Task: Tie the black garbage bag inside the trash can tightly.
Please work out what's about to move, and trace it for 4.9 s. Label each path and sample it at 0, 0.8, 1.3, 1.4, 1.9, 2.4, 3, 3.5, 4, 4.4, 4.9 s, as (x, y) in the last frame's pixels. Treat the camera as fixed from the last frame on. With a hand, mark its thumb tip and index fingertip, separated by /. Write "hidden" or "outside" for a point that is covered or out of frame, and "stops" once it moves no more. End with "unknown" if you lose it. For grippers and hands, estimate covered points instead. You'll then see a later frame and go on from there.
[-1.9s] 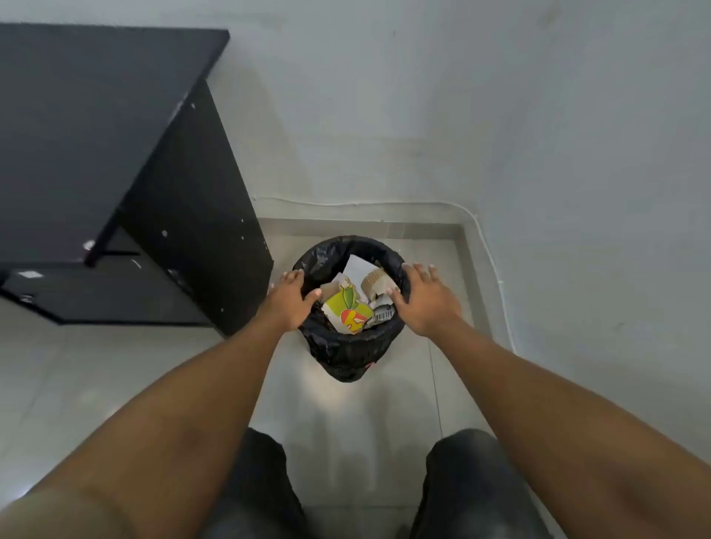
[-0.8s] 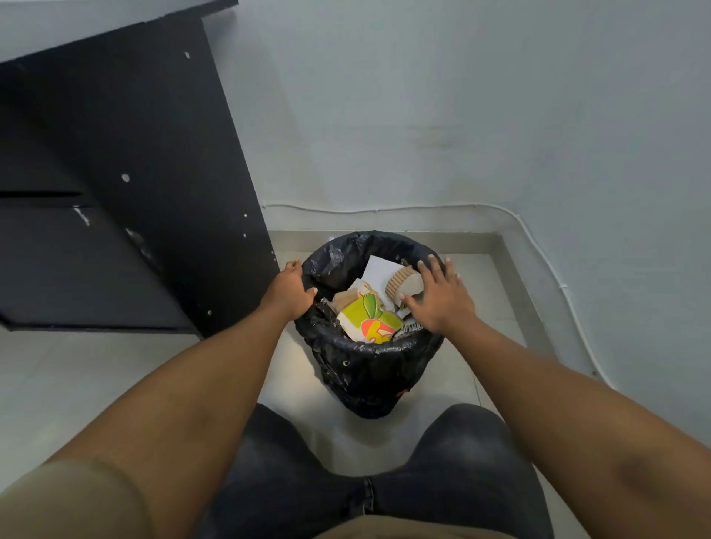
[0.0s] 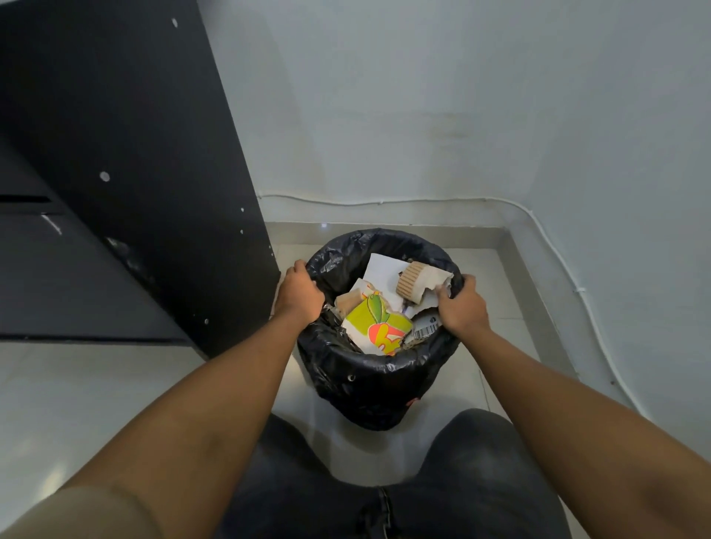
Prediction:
black garbage bag: (378, 331) (386, 320) (389, 309) (393, 309) (392, 302) (390, 299) (397, 290) (399, 289) (399, 296) (393, 288) (393, 272)
left hand: (313, 283)/(306, 268) (315, 283)/(308, 265) (312, 289)/(309, 267) (316, 288)/(309, 265) (321, 287)/(313, 262) (321, 288)/(313, 262) (326, 286)/(316, 260) (328, 286)/(315, 256) (325, 273)/(304, 277) (307, 235)/(294, 254) (300, 207)/(295, 217)
right hand: (441, 286)/(458, 279) (449, 274)/(451, 297) (469, 238)/(479, 242) (459, 252)/(479, 264) (441, 236)/(435, 231) (401, 232)/(393, 234) (392, 214)/(390, 215) (446, 206)/(438, 198) (440, 221)/(459, 232) (456, 261)/(469, 262) (462, 235)/(481, 242)

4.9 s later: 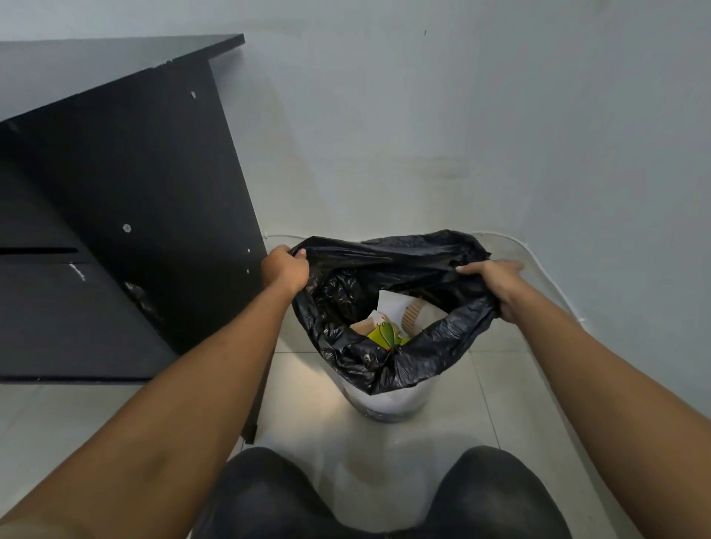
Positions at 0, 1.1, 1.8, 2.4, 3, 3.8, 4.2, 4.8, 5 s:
black garbage bag: (392, 309) (386, 317) (382, 266) (385, 268) (381, 266) (384, 271) stops
left hand: (300, 249)/(296, 258) (300, 267)/(288, 272) (256, 182)/(262, 181) (248, 158)/(251, 152) (238, 163)/(250, 142) (281, 178)/(280, 170) (311, 164)/(300, 181) (354, 162)/(360, 155) (359, 153)/(362, 144)
right hand: (455, 272)/(475, 277) (441, 300)/(456, 308) (484, 243)/(481, 213) (501, 209)/(519, 191) (498, 182)/(502, 205) (490, 175)/(495, 210) (413, 223)/(445, 183) (438, 151)/(447, 192) (397, 175)/(400, 177)

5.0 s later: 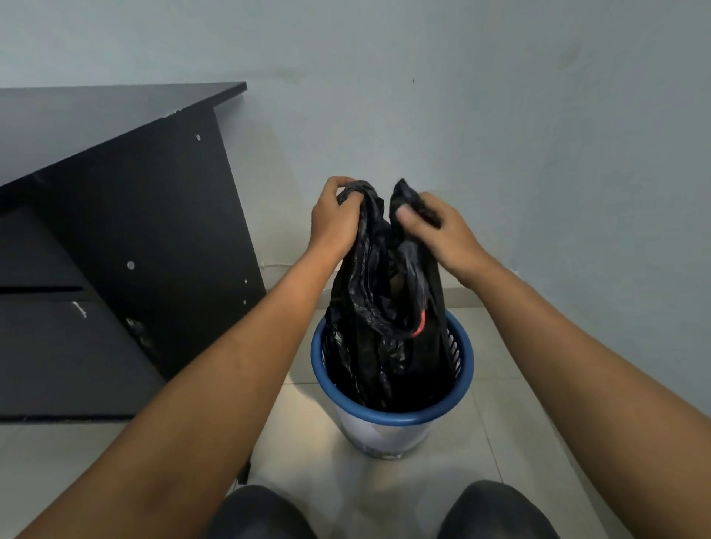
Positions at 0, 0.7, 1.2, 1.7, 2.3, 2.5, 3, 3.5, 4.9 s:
black garbage bag: (388, 306) (400, 309) (395, 305) (398, 299) (397, 298) (398, 305) (402, 316) (411, 339) (395, 354)
left hand: (357, 192)/(360, 183) (421, 277)/(375, 217) (393, 227)/(370, 213) (414, 220)/(400, 200) (406, 211)/(389, 187) (425, 201)/(418, 206) (441, 263)/(397, 228) (419, 302)/(422, 289) (396, 279)/(409, 294)
right hand: (394, 213)/(396, 215) (420, 195)/(411, 207) (417, 215)/(412, 227) (407, 230)/(416, 203) (387, 247)/(397, 194) (378, 245)/(390, 203) (383, 215)/(391, 200) (396, 211)/(417, 189) (410, 273)/(400, 234)

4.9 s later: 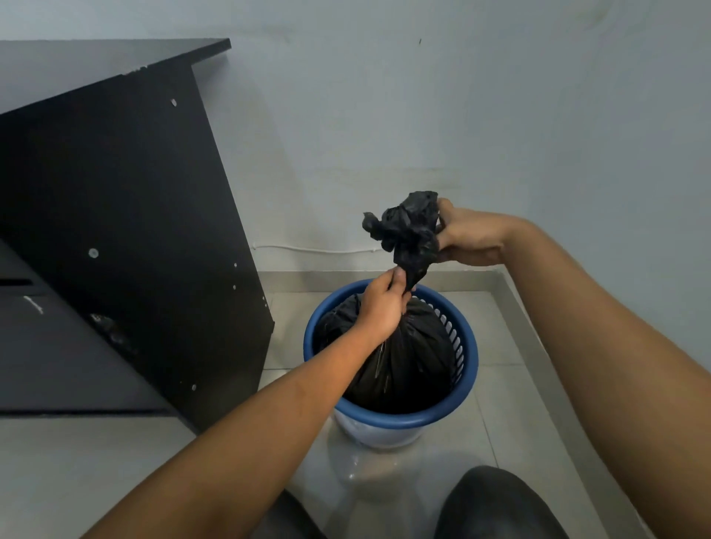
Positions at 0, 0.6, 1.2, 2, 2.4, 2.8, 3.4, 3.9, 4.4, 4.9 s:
left hand: (399, 268)/(413, 284) (403, 263)/(411, 280) (402, 255)/(416, 270) (383, 263)/(397, 258) (399, 267)/(403, 291) (409, 273)/(396, 257) (414, 278)/(408, 294) (410, 291)/(408, 295) (396, 309)/(392, 304) (396, 327)/(393, 314)
right hand: (416, 264)/(405, 219) (428, 228)/(435, 208) (393, 219)/(404, 211) (392, 230)/(423, 187) (401, 217)/(407, 200) (386, 226)/(422, 183) (367, 249)/(394, 208) (420, 216)/(439, 208) (408, 261)/(418, 238) (424, 228)/(428, 228)

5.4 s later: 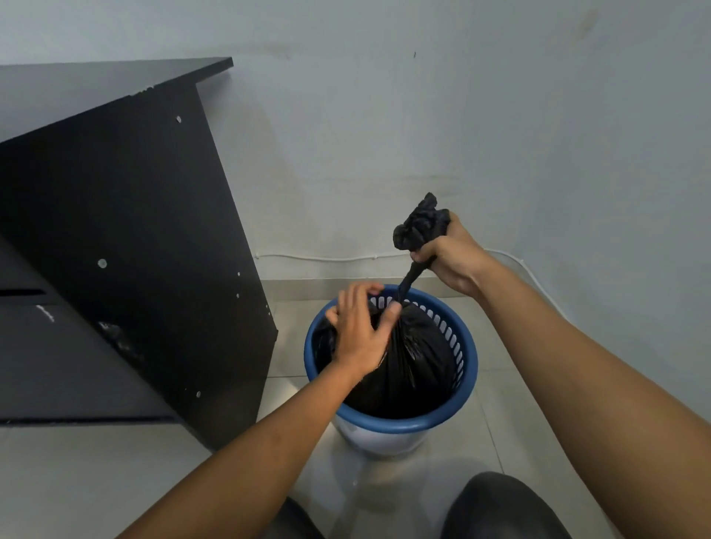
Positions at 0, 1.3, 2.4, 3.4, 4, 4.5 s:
left hand: (396, 301)/(385, 293) (379, 308)/(383, 316) (382, 305)/(383, 309) (368, 302)/(376, 308) (367, 301)/(364, 301) (371, 305)/(371, 304)
right hand: (419, 261)/(424, 221) (367, 287)/(367, 274) (372, 278)/(374, 269) (372, 299)/(361, 311) (368, 292)/(363, 292) (372, 302)/(370, 305)

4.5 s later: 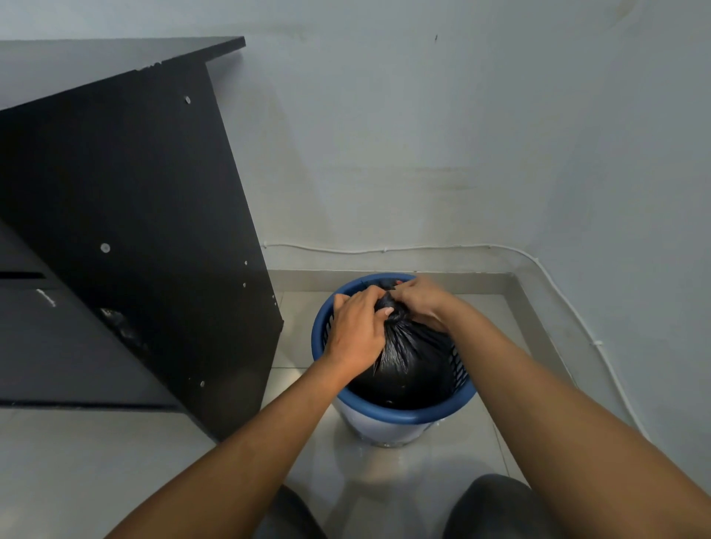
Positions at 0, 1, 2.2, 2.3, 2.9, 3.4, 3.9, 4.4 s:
left hand: (384, 302)/(384, 300) (385, 297)/(389, 304) (373, 303)/(355, 289) (372, 303)/(353, 290) (373, 305)/(367, 299) (376, 307)/(386, 310) (368, 308)/(370, 300) (368, 311)/(365, 299)
right hand: (385, 298)/(382, 301) (383, 313)/(376, 313) (383, 308)/(380, 316) (386, 306)/(380, 314) (393, 314)/(381, 303) (394, 306)/(387, 286) (394, 315)/(377, 292) (393, 301)/(382, 302)

